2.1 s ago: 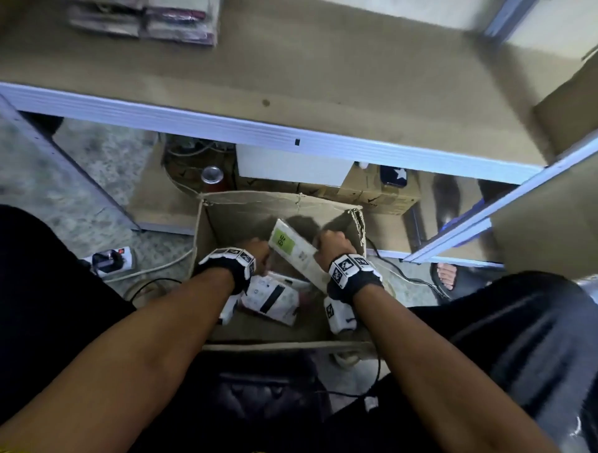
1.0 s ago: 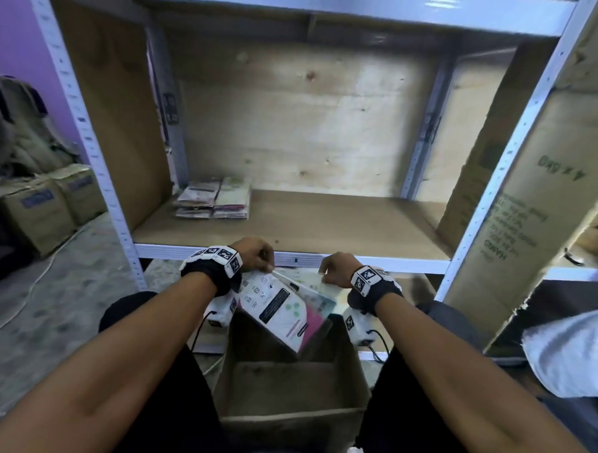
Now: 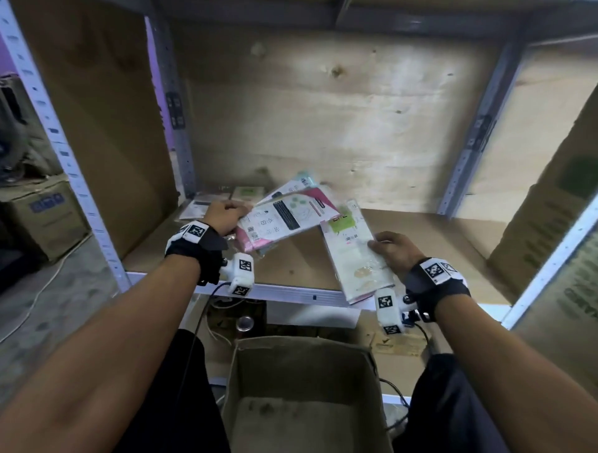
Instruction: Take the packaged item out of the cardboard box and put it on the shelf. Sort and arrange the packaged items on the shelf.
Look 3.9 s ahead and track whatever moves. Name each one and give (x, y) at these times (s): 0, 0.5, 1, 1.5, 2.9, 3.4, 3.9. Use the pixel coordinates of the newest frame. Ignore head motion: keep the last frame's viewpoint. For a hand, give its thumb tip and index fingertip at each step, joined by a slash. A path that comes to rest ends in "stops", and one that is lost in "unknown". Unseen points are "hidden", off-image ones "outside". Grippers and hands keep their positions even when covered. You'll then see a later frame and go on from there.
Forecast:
bunch of pink and white packets: (285, 216) (261, 204) (226, 192) (208, 201) (203, 202) stops
green packet of beige foot socks: (355, 252) (317, 234) (267, 206) (246, 209) (279, 224) (322, 210) (317, 218)
left hand: (250, 212)/(249, 213) (231, 205)/(234, 210) (191, 195)/(193, 194) (175, 198)/(181, 207) (245, 198)/(247, 195) (309, 188)/(307, 204) (305, 210)/(308, 207)
right hand: (368, 245)/(369, 247) (331, 230)/(332, 230) (279, 202)/(274, 204) (256, 206)/(258, 210) (295, 223)/(302, 227) (338, 215)/(345, 215) (330, 236)/(334, 230)

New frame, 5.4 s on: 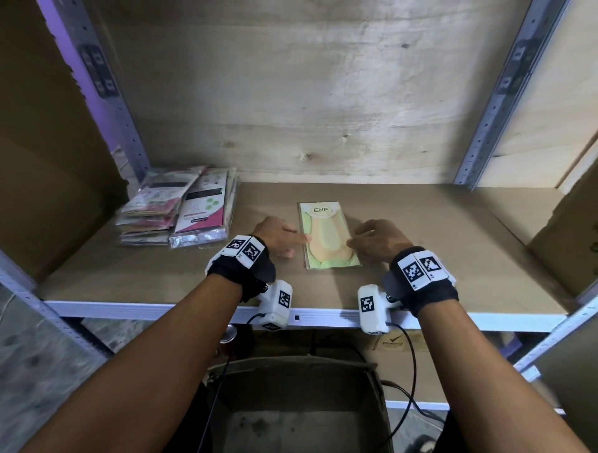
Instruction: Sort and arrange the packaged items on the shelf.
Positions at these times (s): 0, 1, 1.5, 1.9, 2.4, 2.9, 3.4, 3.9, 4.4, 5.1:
green packet of beige foot socks: (327, 234) (393, 220) (415, 215) (422, 212) (429, 209) stops
pink and black stocking packet: (204, 202) (204, 202) (204, 202) (204, 202) (204, 202) (204, 202) (204, 202) (204, 202) (215, 206) (328, 208)
left hand: (315, 239)/(302, 237) (378, 220)/(379, 222) (401, 218)/(397, 220) (411, 214)/(403, 216) (417, 210)/(409, 213) (338, 212)/(337, 210) (252, 183)/(257, 191) (180, 179)/(188, 186) (181, 188)/(190, 192) (292, 211)/(297, 202)
right hand: (345, 244)/(352, 237) (414, 230)/(415, 220) (440, 225)/(441, 215) (453, 225)/(451, 214) (458, 226)/(458, 212) (428, 236)/(423, 230) (327, 221)/(323, 216) (232, 198)/(242, 201) (232, 220)/(238, 219) (342, 197)/(336, 199)

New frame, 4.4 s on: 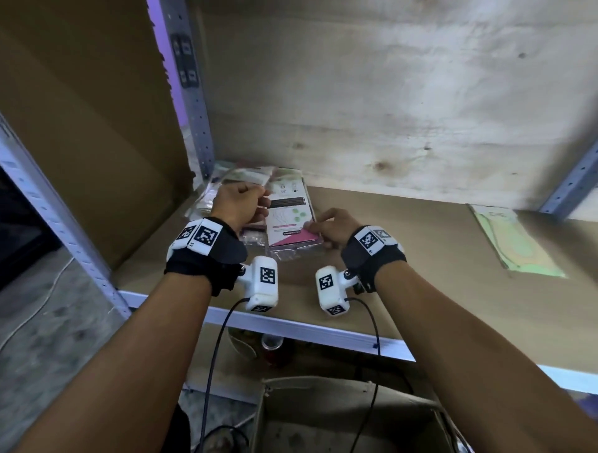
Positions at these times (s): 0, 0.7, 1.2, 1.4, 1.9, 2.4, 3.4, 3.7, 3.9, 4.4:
pink and black stocking packet: (291, 212) (420, 230) (428, 207) (418, 221) (412, 258) (420, 269) (439, 240) (439, 239) (439, 242) (441, 249)
left hand: (261, 190)/(270, 195) (380, 229)/(386, 219) (413, 196)/(418, 196) (400, 205)/(402, 208) (392, 198)/(355, 186) (374, 200)/(362, 224) (400, 206)/(389, 226) (440, 269)/(431, 263) (435, 271)/(426, 265) (425, 281)/(416, 268)
right hand: (306, 228)/(314, 229) (443, 221)/(435, 223) (472, 212)/(461, 214) (442, 241)/(442, 243) (456, 273)/(440, 262) (478, 273)/(465, 262) (487, 258)/(477, 256) (464, 257)/(471, 256) (459, 264)/(462, 259) (468, 279)/(476, 271)

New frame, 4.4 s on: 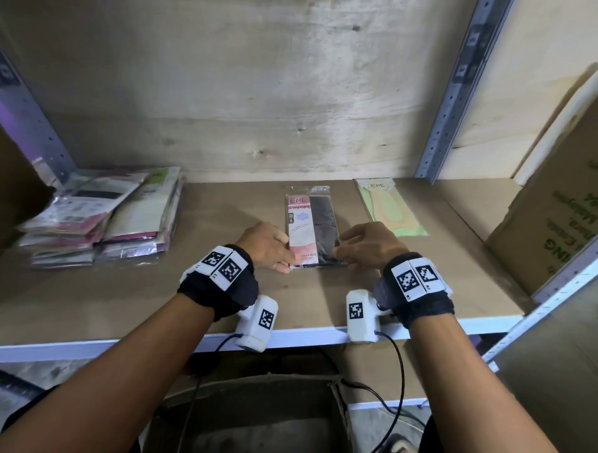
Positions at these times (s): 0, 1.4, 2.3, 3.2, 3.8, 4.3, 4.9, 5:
bunch of pink and white packets: (84, 205) (84, 205) (101, 185) (99, 200) stops
pink and black stocking packet: (312, 228) (322, 203) stops
green packet of white foot socks: (143, 205) (143, 205) (135, 203) (195, 210) (255, 227) (261, 242) (277, 209) (279, 208)
left hand: (297, 262)/(294, 250) (251, 213)/(243, 223) (108, 187)/(103, 200) (194, 189)/(199, 195) (236, 198)/(242, 197) (213, 187)/(220, 197) (271, 221)/(276, 217) (277, 232)/(283, 223)
right hand: (335, 252)/(341, 243) (306, 240)/(308, 239) (136, 219)/(175, 220) (217, 255)/(222, 228) (282, 233)/(284, 230) (291, 250)/(287, 243) (299, 227)/(299, 224) (299, 226)/(299, 223)

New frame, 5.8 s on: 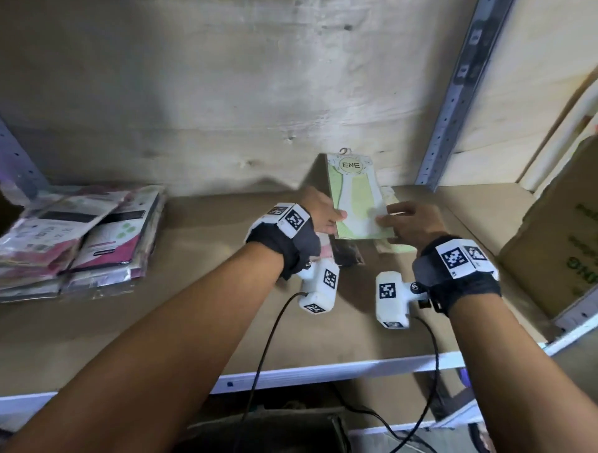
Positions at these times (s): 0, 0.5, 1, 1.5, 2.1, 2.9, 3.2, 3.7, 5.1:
bunch of pink and white packets: (51, 229) (51, 229) (51, 229) (51, 229) (51, 229) (79, 213) (62, 219) (57, 229) (57, 229)
green packet of white foot socks: (358, 196) (388, 219) (393, 220) (396, 225) (386, 224) stops
pink and black stocking packet: (117, 229) (117, 229) (117, 229) (117, 229) (117, 229) (125, 230) (144, 233) (212, 234) (241, 256)
left hand: (344, 215)/(340, 212) (386, 234)/(369, 226) (391, 237)/(367, 226) (387, 243)/(373, 239) (273, 211)/(271, 218) (63, 222)/(77, 235) (73, 215)/(87, 230) (174, 217)/(173, 226) (195, 234)/(200, 244)
right hand: (374, 221)/(382, 215) (408, 231)/(420, 229) (413, 235)/(420, 236) (423, 236)/(423, 238) (365, 220)/(359, 222) (111, 232)/(144, 240) (130, 254)/(168, 254) (226, 238)/(233, 236) (278, 250)/(273, 235)

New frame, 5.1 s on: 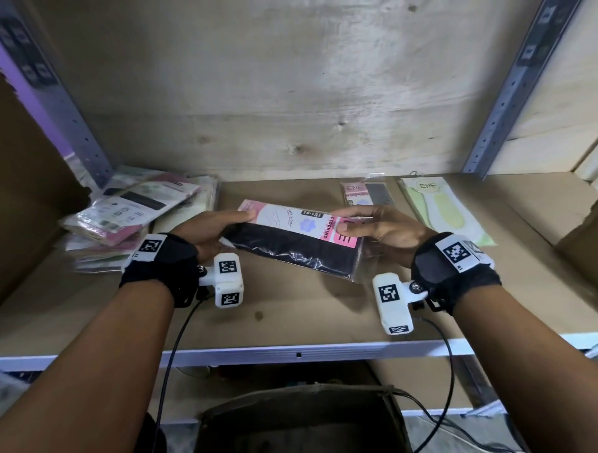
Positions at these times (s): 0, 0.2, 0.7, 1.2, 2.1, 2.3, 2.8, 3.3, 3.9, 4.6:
pink and black stocking packet: (294, 238) (291, 230) (310, 235) (325, 235) (309, 256) (311, 251) (332, 221) (359, 209) (374, 215) (375, 214)
left hand: (256, 215)/(257, 225) (251, 214)/(252, 218) (276, 259)/(288, 243) (314, 242)/(319, 244) (255, 187)/(264, 206) (251, 201)/(261, 208) (327, 254)/(331, 245) (343, 238)/(334, 220) (361, 245)/(352, 227) (363, 244)/(355, 227)
right hand: (339, 232)/(331, 218) (342, 220)/(340, 216) (354, 212)/(369, 216) (336, 229)/(330, 227) (331, 265)/(329, 262) (337, 253)/(335, 251) (346, 223)/(349, 229) (376, 240)/(383, 217) (391, 230)/(401, 226) (397, 234)/(404, 228)

